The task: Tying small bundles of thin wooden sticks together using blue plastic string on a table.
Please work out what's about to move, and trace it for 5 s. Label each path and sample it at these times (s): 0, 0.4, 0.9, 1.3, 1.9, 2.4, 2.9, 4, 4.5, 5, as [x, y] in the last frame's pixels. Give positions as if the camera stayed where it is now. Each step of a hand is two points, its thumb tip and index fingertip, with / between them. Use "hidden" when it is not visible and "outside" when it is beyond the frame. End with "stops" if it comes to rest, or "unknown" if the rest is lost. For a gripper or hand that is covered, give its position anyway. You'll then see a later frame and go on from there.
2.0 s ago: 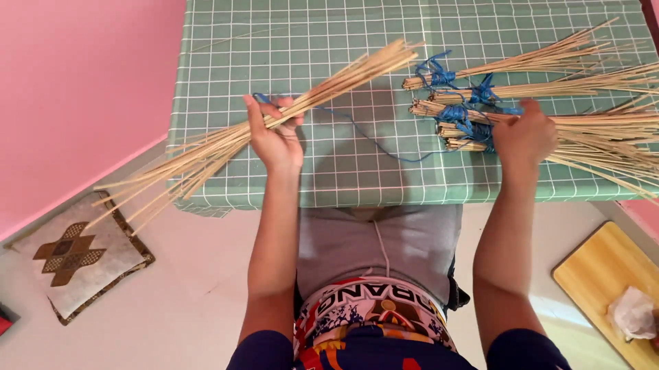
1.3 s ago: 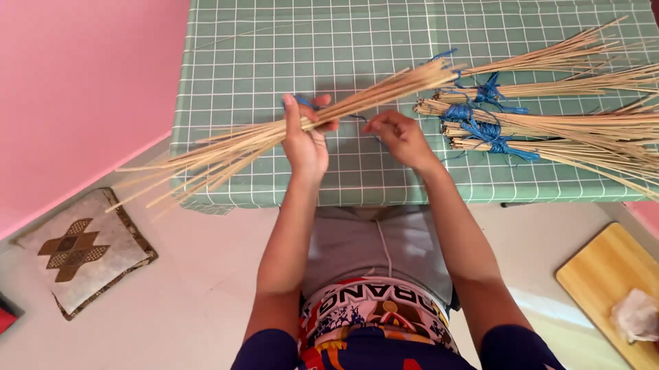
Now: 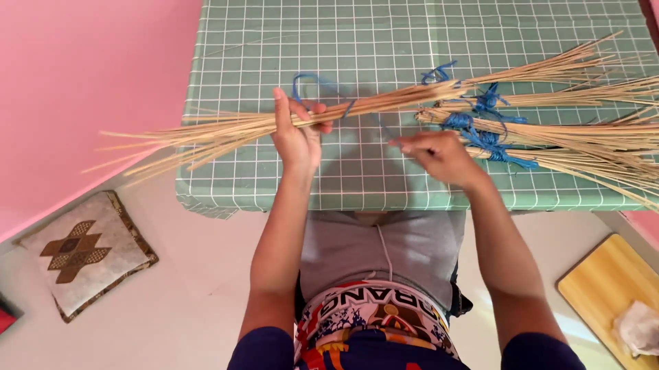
thin wooden stick bundle: [293, 120] [301, 135] [288, 137] [301, 138] [290, 137] [285, 133] [300, 123] [294, 139] [276, 128] [288, 120]
blue plastic string: [348, 107] [377, 156] [375, 138] [388, 147] [389, 152] [373, 97] [377, 99] [388, 148] [375, 129] [377, 101]
left hand: [270, 95]/[303, 121] [299, 109]/[321, 145] [310, 115]/[331, 142] [291, 113]/[315, 144] [305, 117]/[326, 147] [280, 103]/[308, 125] [259, 106]/[289, 126] [277, 114]/[297, 143] [288, 103]/[310, 133] [248, 97]/[283, 122]
right hand: [408, 150]/[400, 151] [439, 121]/[440, 120] [416, 135]/[415, 136] [436, 136]/[435, 134] [425, 117]/[423, 122] [387, 150]/[386, 149] [401, 137]/[395, 137] [432, 102]/[426, 104] [396, 142]/[398, 140] [389, 151]/[389, 160]

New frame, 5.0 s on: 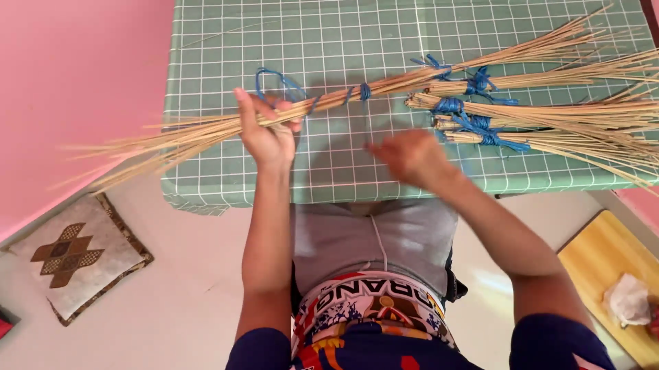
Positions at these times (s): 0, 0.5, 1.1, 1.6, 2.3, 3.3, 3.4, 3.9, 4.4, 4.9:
thin wooden stick bundle: [273, 117] [285, 123] [295, 129] [278, 128] [277, 128] [278, 116] [278, 116] [279, 148] [278, 131] [285, 113]
blue plastic string: [364, 92] [385, 115] [394, 141] [395, 155] [388, 144] [382, 142] [383, 142] [379, 150] [381, 142] [379, 137]
left hand: [229, 95]/[268, 120] [255, 98]/[287, 125] [269, 103]/[299, 135] [302, 108]/[322, 143] [291, 105]/[314, 137] [323, 110]/[325, 98] [339, 109]/[341, 101] [360, 128]/[365, 140] [304, 122]/[358, 142] [372, 142]/[371, 121]
right hand: [379, 143]/[379, 153] [410, 117]/[400, 119] [409, 139]/[402, 142] [403, 133]/[405, 134] [392, 133]/[390, 129] [394, 136]/[387, 137] [391, 136]/[386, 138] [390, 144]/[384, 147] [395, 136]/[388, 135] [396, 133]/[391, 126]

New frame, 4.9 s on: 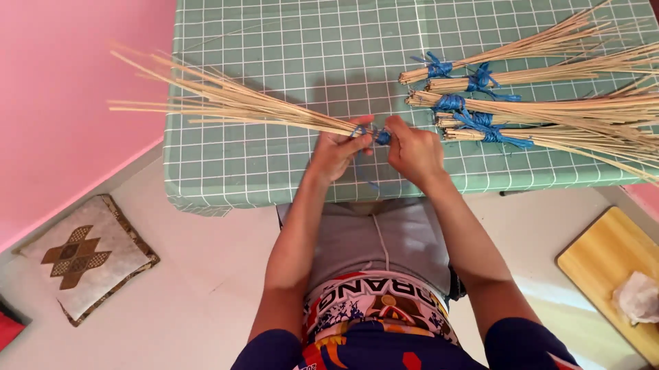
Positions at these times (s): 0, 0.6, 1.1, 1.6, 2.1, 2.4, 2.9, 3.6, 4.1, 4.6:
thin wooden stick bundle: [283, 113] [281, 104] [284, 95] [280, 109] [284, 96] [285, 93] [283, 94] [281, 120] [282, 113] [280, 113]
left hand: [370, 141]/[369, 120] [362, 136]/[357, 136] [365, 139]/[357, 117] [361, 126]/[339, 100] [370, 139]/[369, 142] [372, 132]/[369, 133] [362, 134]/[360, 126] [367, 127]/[364, 119] stops
right hand: [395, 132]/[389, 124] [386, 129]/[386, 128] [390, 128]/[386, 120] [384, 131]/[381, 130] [390, 125]/[385, 120] [391, 127]/[386, 120] [391, 128]/[383, 121] [385, 124]/[376, 125] [376, 118]/[375, 114] [376, 118]/[382, 114]

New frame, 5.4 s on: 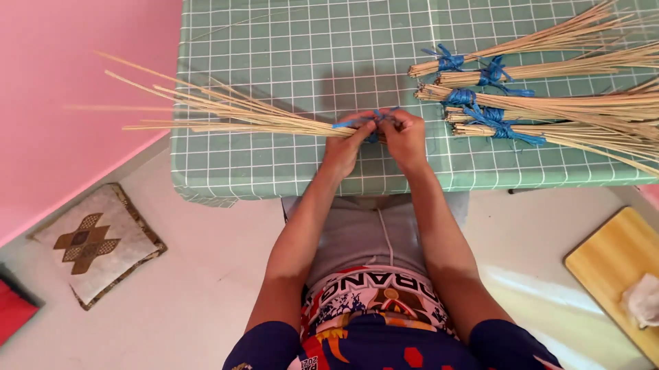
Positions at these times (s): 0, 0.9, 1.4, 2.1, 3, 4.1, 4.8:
thin wooden stick bundle: [283, 122] [284, 124] [286, 121] [288, 112] [284, 126] [281, 126] [274, 97]
blue plastic string: [373, 126] [374, 132] [379, 131] [377, 135] [373, 135] [372, 131] [361, 120]
left hand: [375, 124]/[371, 112] [363, 123]/[367, 117] [379, 133]/[373, 120] [374, 129]/[371, 117] [368, 125]/[367, 116] [366, 119]/[367, 107] [338, 83]/[333, 78]
right hand: [381, 125]/[375, 117] [375, 118]/[379, 115] [377, 124]/[379, 117] [375, 125]/[372, 122] [372, 126]/[365, 127] [380, 118]/[378, 115] [372, 125]/[371, 124]

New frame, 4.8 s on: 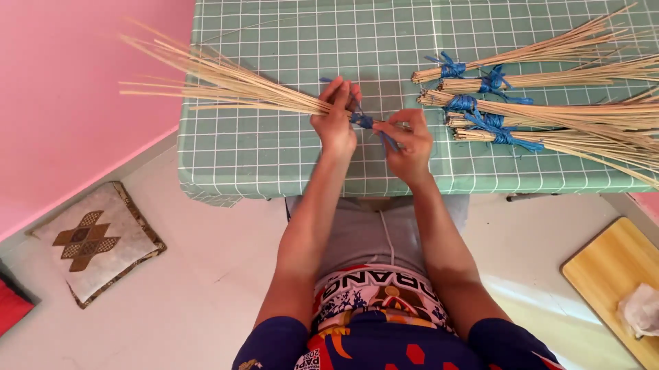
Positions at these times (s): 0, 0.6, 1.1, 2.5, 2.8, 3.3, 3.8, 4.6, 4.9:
thin wooden stick bundle: [278, 97] [327, 55] [498, 44] [559, 90] stops
blue plastic string: [364, 121] [380, 136] [445, 111] [490, 92] stops
thin wooden stick bundle: [570, 140] [570, 140] [570, 140] [566, 139] [566, 140] [554, 140] [495, 129] [380, 118] [358, 117]
blue plastic string: [504, 136] [504, 136] [504, 136] [504, 136] [504, 130] [494, 135] [436, 117] [327, 174] [421, 154]
left hand: [342, 85]/[337, 79] [376, 86]/[373, 74] [397, 124]/[388, 98] [347, 125]/[349, 117] [347, 125]/[351, 121] [345, 125]/[351, 123] [335, 122]/[344, 118] [323, 142]/[326, 129] [324, 138]/[362, 125]
right hand: [375, 126]/[374, 124] [373, 151]/[381, 133] [423, 121]/[442, 100] [507, 135]/[499, 126] [521, 149]/[514, 128] [502, 147]/[502, 134] [439, 127]/[433, 114] [340, 148]/[331, 152] [375, 143]/[388, 142]

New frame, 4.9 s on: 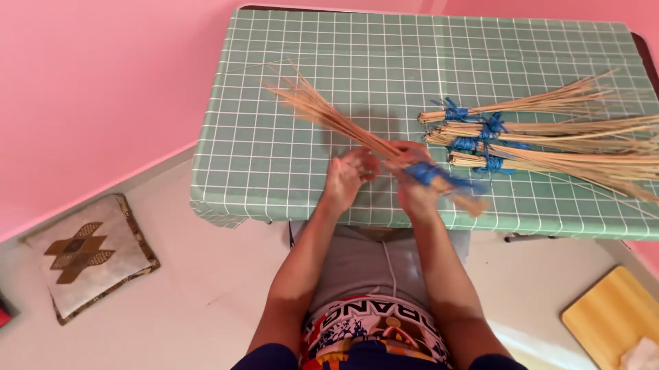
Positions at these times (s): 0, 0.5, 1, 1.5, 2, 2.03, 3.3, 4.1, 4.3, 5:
thin wooden stick bundle: [366, 139] [337, 150] [327, 150] [297, 141] [290, 139] [291, 139] [314, 102] [319, 99] stops
blue plastic string: [424, 174] [418, 151] [430, 154] [511, 154] [514, 167] stops
left hand: [331, 157]/[367, 147] [325, 127]/[333, 146] [319, 125]/[324, 144] [274, 118]/[281, 143] [271, 117]/[276, 142] [271, 117]/[276, 141] [305, 87]/[309, 97] [316, 104]/[315, 101] [319, 102]/[320, 102] [317, 117]/[322, 110]
right hand: [380, 163]/[392, 163] [396, 157]/[405, 140] [410, 158]/[422, 148] [492, 149]/[496, 151] [519, 174]/[511, 162] [519, 174]/[512, 162] [490, 178]/[516, 155] [490, 180]/[515, 155] [487, 181]/[499, 152] [510, 137]/[504, 125]

